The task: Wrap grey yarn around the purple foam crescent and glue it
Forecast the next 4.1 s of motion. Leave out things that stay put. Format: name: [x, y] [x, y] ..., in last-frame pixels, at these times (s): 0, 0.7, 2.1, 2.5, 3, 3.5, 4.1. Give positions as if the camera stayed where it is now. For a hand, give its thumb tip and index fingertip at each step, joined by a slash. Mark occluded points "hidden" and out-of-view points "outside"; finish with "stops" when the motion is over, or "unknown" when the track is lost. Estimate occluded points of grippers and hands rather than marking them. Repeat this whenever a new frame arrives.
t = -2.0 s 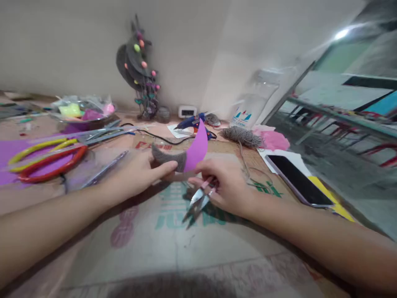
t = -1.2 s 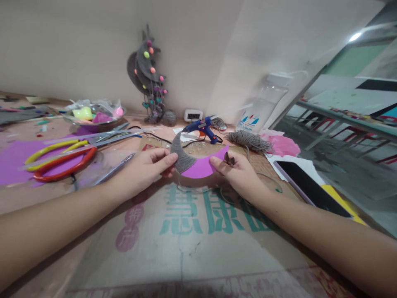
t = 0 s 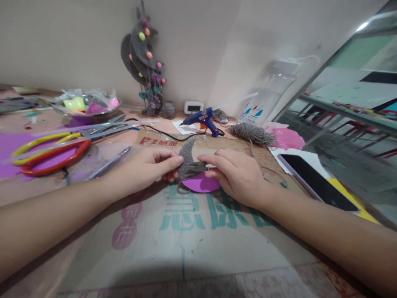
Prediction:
small metal thread snips: [203, 167] [199, 170] [209, 181] [213, 177] [213, 179] [209, 183] [204, 173]
left hand: [184, 160]/[178, 176] [187, 162]/[178, 176] [184, 159]/[178, 173] [189, 169]/[181, 178] [184, 165]/[178, 179] stops
right hand: [205, 172]/[200, 159] [200, 174]/[198, 164] [210, 172]/[206, 175] [213, 169]/[208, 173] [214, 171]/[208, 175] [209, 170]/[205, 175] [208, 172]/[200, 167]

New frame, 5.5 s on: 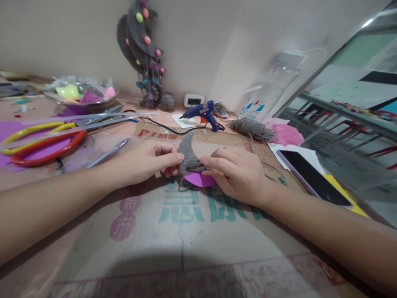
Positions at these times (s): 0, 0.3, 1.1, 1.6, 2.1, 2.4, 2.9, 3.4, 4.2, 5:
purple foam crescent partly wrapped in grey yarn: [191, 167] [191, 167] [190, 167] [191, 167] [191, 168] [192, 168] [192, 159] [194, 157] [193, 160] [168, 131]
small metal thread snips: [202, 167] [202, 169] [201, 168] [202, 168] [199, 169] [210, 165] [218, 168] [218, 167] [216, 168] [183, 152]
left hand: [186, 157]/[175, 172] [186, 156]/[175, 172] [186, 158]/[174, 172] [186, 158]/[174, 172] [187, 158]/[175, 172] [187, 157]/[176, 171] [187, 150]/[178, 166] [184, 159]/[181, 166] [186, 149]/[178, 164] [158, 123]/[162, 130]
right hand: [207, 168]/[200, 163] [205, 168]/[199, 162] [206, 166]/[198, 163] [205, 168]/[198, 160] [205, 167]/[196, 164] [208, 166]/[202, 159] [214, 163]/[208, 165] [214, 162]/[208, 164] [212, 163]/[206, 167] [175, 183]/[181, 199]

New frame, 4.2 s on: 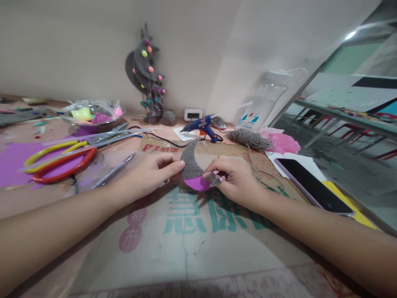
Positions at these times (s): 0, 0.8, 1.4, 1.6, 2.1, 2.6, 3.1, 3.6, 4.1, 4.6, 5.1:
purple foam crescent partly wrapped in grey yarn: [193, 173] [170, 146] [176, 152] [182, 158] [186, 166] [187, 170] [188, 171] [190, 169] [192, 173] [192, 173] [191, 179]
small metal thread snips: [215, 180] [183, 166] [209, 178] [216, 161] [217, 170] [212, 161] [205, 170] [210, 170] [217, 170] [217, 170] [217, 173]
left hand: [186, 163]/[180, 177] [161, 140]/[165, 147] [170, 143]/[168, 156] [175, 148]/[174, 160] [177, 149]/[178, 168] [181, 156]/[173, 173] [182, 157]/[174, 176] [182, 158]/[178, 175] [184, 160]/[180, 179] [187, 171]/[185, 179] [185, 161]/[179, 178]
right hand: [211, 175]/[206, 178] [177, 196]/[183, 211] [188, 179]/[187, 193] [203, 161]/[196, 150] [208, 171]/[202, 174] [208, 167]/[200, 157] [206, 171]/[196, 164] [204, 172]/[199, 165] [203, 170]/[200, 174] [200, 169]/[201, 174] [200, 174]/[200, 179]

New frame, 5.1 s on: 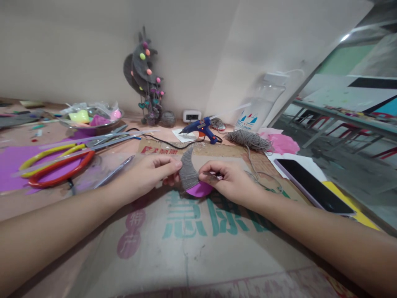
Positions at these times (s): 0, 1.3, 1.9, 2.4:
small metal thread snips: [216, 175] [215, 180] [214, 178] [205, 171]
left hand: [184, 163]/[178, 181] [184, 168]/[175, 185] [189, 182]/[192, 168] [185, 179]/[192, 164]
right hand: [199, 176]/[200, 181] [200, 183]/[197, 165] [196, 178]/[200, 183] [208, 176]/[203, 168]

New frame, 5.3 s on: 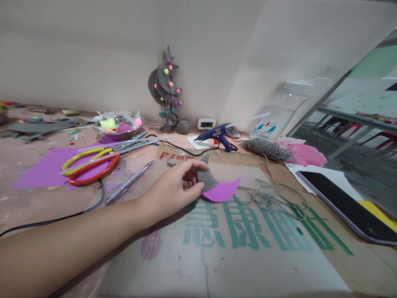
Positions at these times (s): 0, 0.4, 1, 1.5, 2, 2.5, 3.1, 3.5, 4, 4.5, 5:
purple foam crescent partly wrapped in grey yarn: [211, 185] [212, 184] [211, 185] [210, 185] [211, 188] [211, 188] [211, 193] [210, 197] [209, 197] [212, 202] [211, 200]
small metal thread snips: hidden [271, 178] [237, 185] [240, 184] [239, 186] [243, 184] [238, 189] [236, 192] [232, 191] [222, 190] [222, 192]
left hand: [202, 183]/[208, 170] [202, 183]/[206, 169] [204, 172]/[203, 183] [205, 170]/[202, 187] [206, 171]/[198, 189] [207, 175]/[199, 190] [204, 170]/[201, 191] [205, 177]/[197, 193] [205, 178]/[200, 192] [204, 181]/[194, 194] [204, 181]/[195, 194]

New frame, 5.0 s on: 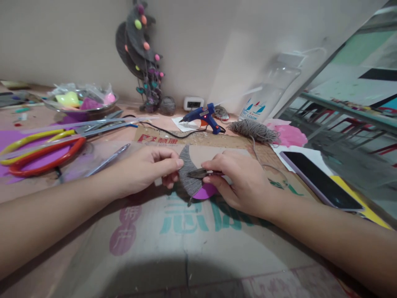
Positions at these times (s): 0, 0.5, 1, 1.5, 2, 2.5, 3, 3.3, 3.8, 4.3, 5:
small metal thread snips: [206, 174] [205, 175] [204, 174] [201, 175] [204, 176] [200, 177] [203, 177] [203, 178] [199, 179] [199, 178] [196, 180]

